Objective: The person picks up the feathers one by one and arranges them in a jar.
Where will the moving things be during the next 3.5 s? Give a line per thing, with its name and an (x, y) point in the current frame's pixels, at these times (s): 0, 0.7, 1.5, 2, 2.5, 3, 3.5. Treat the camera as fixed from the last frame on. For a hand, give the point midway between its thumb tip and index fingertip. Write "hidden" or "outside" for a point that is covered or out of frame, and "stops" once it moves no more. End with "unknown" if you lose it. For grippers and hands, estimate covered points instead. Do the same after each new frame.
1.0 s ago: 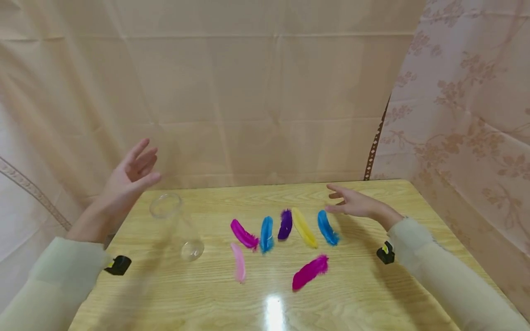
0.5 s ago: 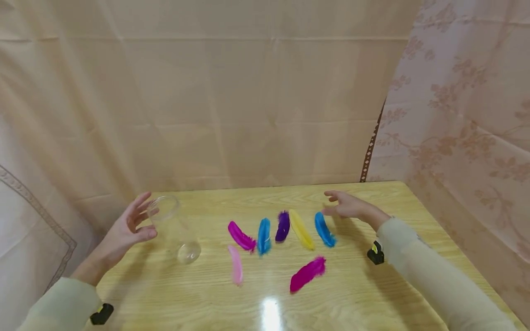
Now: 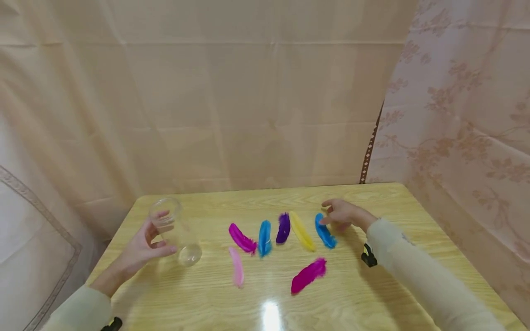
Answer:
blue feather: (325, 232) (325, 233) (325, 236) (320, 234) (301, 230) (281, 225) (267, 230)
left hand: (172, 228) (175, 231) (177, 232) (178, 230) (182, 230) (182, 232) (186, 234)
right hand: (322, 214) (319, 219) (318, 221) (311, 218) (296, 211) (278, 206) (264, 209)

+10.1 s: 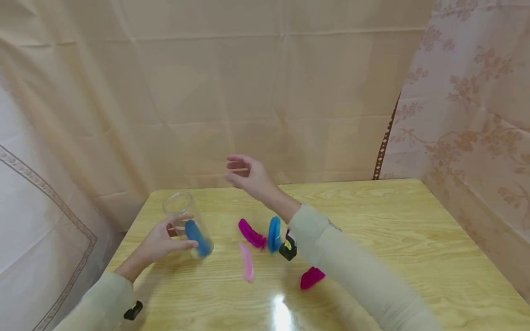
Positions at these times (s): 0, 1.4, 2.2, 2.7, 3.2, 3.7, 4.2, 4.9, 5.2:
large magenta feather: (313, 277) (313, 277) (318, 273) (319, 274) (320, 274) (322, 274) (321, 275) (324, 272) (317, 267)
right hand: (226, 167) (329, 251) (334, 265) (335, 264) (334, 263) (332, 260) (332, 259) (318, 247) (311, 240)

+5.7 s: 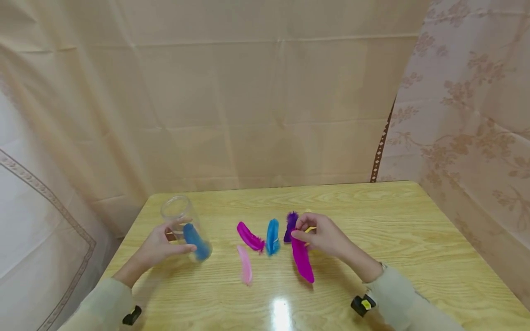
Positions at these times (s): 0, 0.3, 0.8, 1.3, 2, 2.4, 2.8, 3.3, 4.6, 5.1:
large magenta feather: (301, 258) (298, 256) (294, 252) (286, 248) (272, 245) (265, 244) (255, 241) (241, 236) (217, 223) (200, 226)
right hand: (296, 232) (291, 232) (284, 228) (275, 226) (256, 223) (249, 222) (240, 218) (224, 215) (197, 208) (181, 208)

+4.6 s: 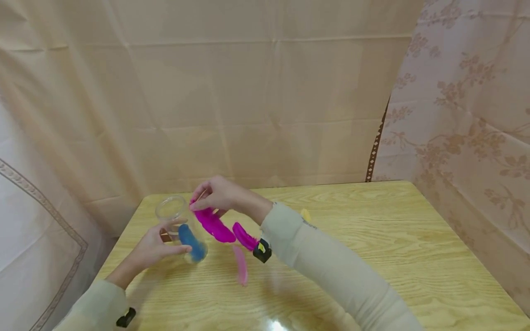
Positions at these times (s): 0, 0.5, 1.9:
large magenta feather: (212, 223) (195, 227) (164, 188)
right hand: (192, 208) (176, 209) (159, 168)

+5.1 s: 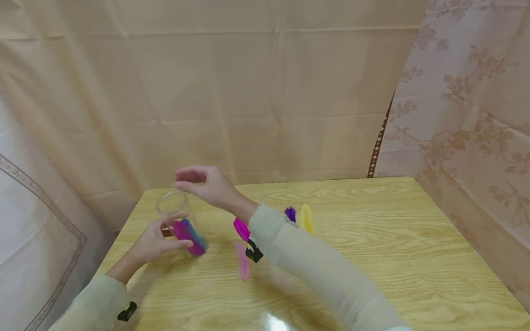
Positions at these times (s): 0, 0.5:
right hand: (177, 181) (203, 176)

